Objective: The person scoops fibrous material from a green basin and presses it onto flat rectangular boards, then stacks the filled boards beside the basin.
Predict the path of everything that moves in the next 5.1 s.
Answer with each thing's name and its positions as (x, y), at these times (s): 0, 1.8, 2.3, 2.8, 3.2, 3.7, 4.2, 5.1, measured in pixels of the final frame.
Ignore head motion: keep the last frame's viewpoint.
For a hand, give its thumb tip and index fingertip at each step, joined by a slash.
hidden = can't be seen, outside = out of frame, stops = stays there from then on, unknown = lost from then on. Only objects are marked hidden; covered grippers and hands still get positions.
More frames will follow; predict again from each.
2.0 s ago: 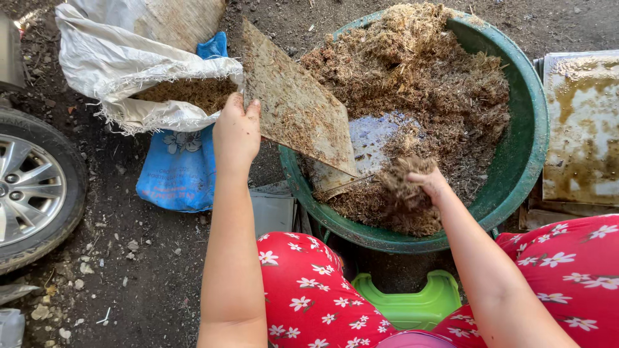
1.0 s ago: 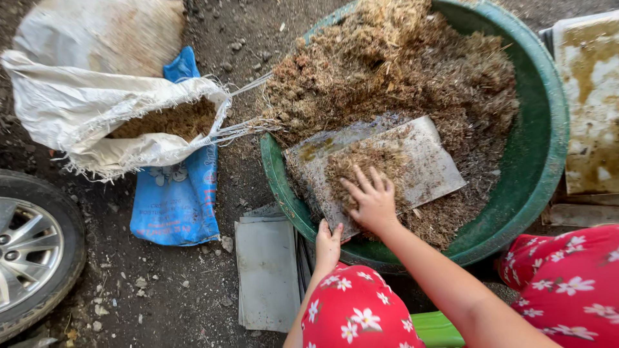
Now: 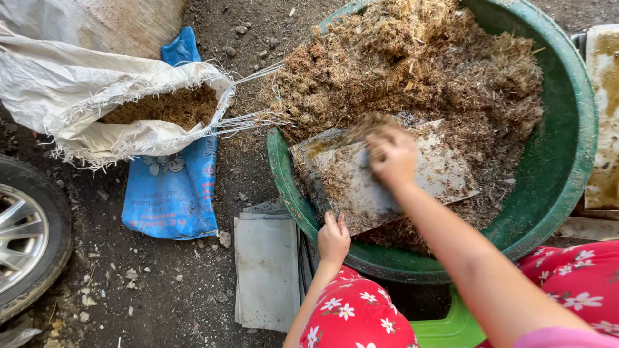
handful of brown fibre: (377, 133) (431, 179) (446, 159) (355, 140) (355, 198) (350, 141) (361, 212) (414, 152)
right hand: (373, 147)/(370, 140) (424, 175)/(421, 176) (437, 157)/(437, 155) (349, 150)/(349, 142) (364, 209)/(352, 201) (343, 159)/(342, 153) (365, 223)/(360, 214) (402, 162)/(399, 154)

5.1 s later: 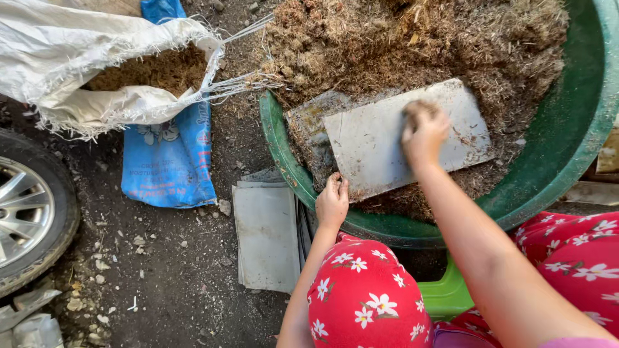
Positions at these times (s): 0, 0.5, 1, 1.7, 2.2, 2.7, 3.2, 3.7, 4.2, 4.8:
flat rectangular grey board: (404, 138) (405, 132) (404, 132) (394, 136) (471, 51) (434, 90) (373, 112) (388, 118) (381, 143) (386, 143)
handful of brown fibre: (418, 113) (417, 163) (432, 148) (480, 122) hidden hidden hidden hidden hidden hidden
handful of brown fibre: hidden hidden hidden hidden hidden hidden (435, 152) (359, 126) (437, 136) (414, 165)
left hand: (345, 181)/(338, 175) (346, 174)/(340, 167) (353, 184)/(340, 169) (345, 159)/(336, 151) (405, 64)/(409, 39) (396, 60)/(408, 60) (320, 113)/(309, 101) (321, 114)/(321, 105) (323, 152)/(322, 145) (333, 177)/(337, 178)
right hand: (405, 124)/(402, 115) (407, 176)/(399, 171) (415, 145)/(409, 143) (468, 128)/(477, 109) (422, 161)/(449, 140) (402, 190)/(430, 155) (428, 154)/(446, 136) (345, 142)/(358, 101) (416, 130)/(422, 114) (394, 161)/(414, 140)

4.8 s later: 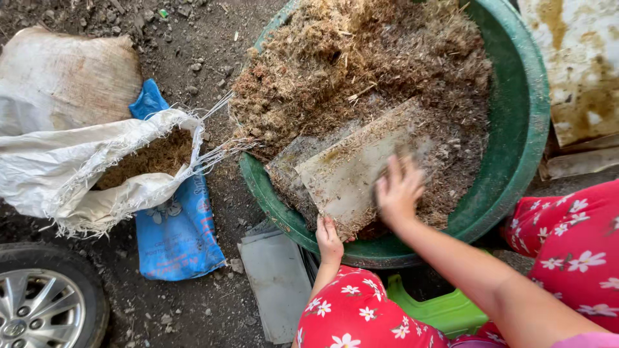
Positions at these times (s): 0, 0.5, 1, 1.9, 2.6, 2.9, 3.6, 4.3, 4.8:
flat rectangular grey board: (368, 167) (372, 161) (376, 160) (383, 167) (378, 163) (376, 163) (382, 163) (388, 150) (389, 150)
handful of brown fibre: (399, 182) (427, 153) (328, 182) (332, 155) (369, 182) (432, 139) (433, 162) (359, 124) (407, 158)
left hand: (327, 212)/(332, 212) (324, 212)/(320, 204) (345, 213)/(334, 209) (350, 216)/(338, 215) (351, 213)/(341, 211) (351, 213)/(335, 208) (350, 208)/(341, 208) (353, 208)/(339, 201) (352, 206)/(339, 198)
right hand: (379, 183)/(392, 159) (408, 146)/(427, 127) (321, 192)/(317, 177) (332, 154)/(328, 154) (364, 183)/(365, 179) (425, 132)/(427, 133) (433, 147)/(441, 149) (351, 134)/(355, 115) (403, 172)/(400, 152)

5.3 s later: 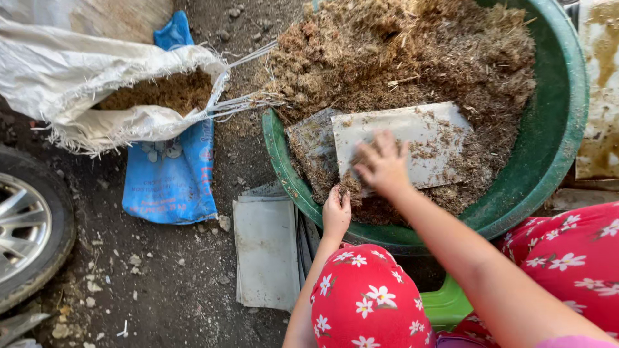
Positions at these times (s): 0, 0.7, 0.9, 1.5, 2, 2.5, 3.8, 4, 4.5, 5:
flat rectangular grey board: (401, 149) (397, 145) (397, 143) (396, 142) (397, 144) (395, 146) (385, 118) (371, 104) (338, 101) (360, 93)
left hand: (347, 191)/(339, 185) (348, 184)/(340, 177) (344, 180)/(342, 170) (350, 187)/(343, 167) (350, 189)/(345, 174) (352, 190)/(342, 176) (335, 124)/(323, 116) (319, 110)/(305, 98) (284, 98)/(262, 89) (283, 110)/(280, 100)
right hand: (359, 166)/(363, 143) (448, 169)/(479, 142) (420, 182)/(456, 169) (393, 203)/(400, 179) (348, 194)/(345, 175) (402, 160)/(401, 149) (348, 115)/(347, 85) (397, 85)/(401, 55) (411, 109)/(412, 99) (424, 111)/(425, 112)

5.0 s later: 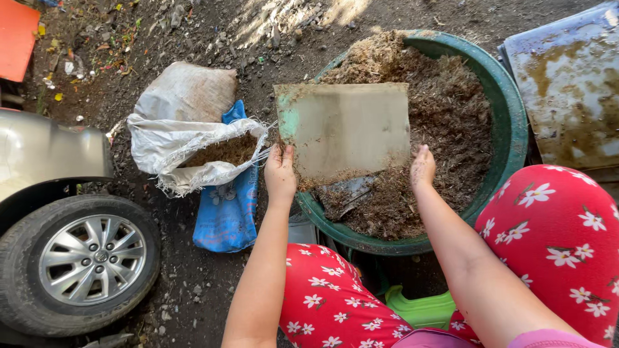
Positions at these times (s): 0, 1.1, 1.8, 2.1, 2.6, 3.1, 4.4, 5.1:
flat rectangular grey board: (343, 130) (359, 140) (350, 124) (331, 122) (363, 130) (387, 128) (353, 127) (269, 275)
left hand: (290, 147)/(290, 142) (319, 150)/(317, 151) (310, 133)/(301, 131) (308, 124)/(300, 120) (321, 129)/(316, 118) (369, 136)/(336, 99) (348, 115)/(352, 112) (281, 276)/(282, 270)
right hand: (414, 142)/(422, 145) (337, 168)/(339, 149) (404, 167)/(423, 148) (376, 106)/(376, 58) (395, 108)/(389, 103) (394, 94)/(392, 91) (372, 118)/(359, 114) unknown

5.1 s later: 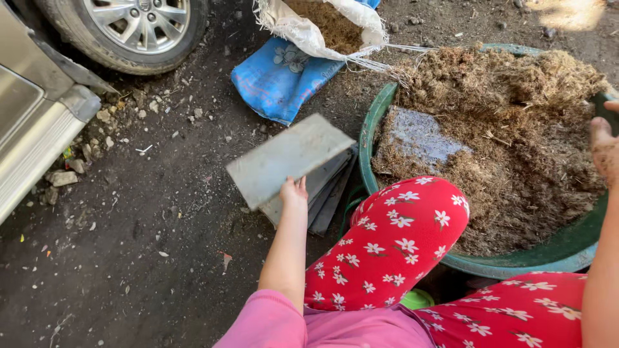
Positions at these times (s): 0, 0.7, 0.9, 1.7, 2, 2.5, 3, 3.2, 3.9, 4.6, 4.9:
flat rectangular grey board: (290, 160) (307, 172) (324, 164) stops
flat rectangular grey board: (423, 140) (423, 140) (423, 140) (440, 137) (494, 114) (531, 91) (475, 48) (452, 46) (492, 9) (467, 175) (461, 179)
clump of brown fibre: hidden hidden hidden hidden hidden hidden hidden hidden (511, 152) (439, 176) (446, 190)
left hand: (287, 168)/(288, 165) (348, 151)/(348, 146) (386, 147)/(378, 140) (393, 139)/(384, 135) (447, 108)/(435, 100) (468, 87)/(457, 81) (373, 78)/(363, 75) (353, 78)/(343, 76) (375, 75)/(367, 70) (392, 174)/(386, 170) (387, 186)/(378, 180)

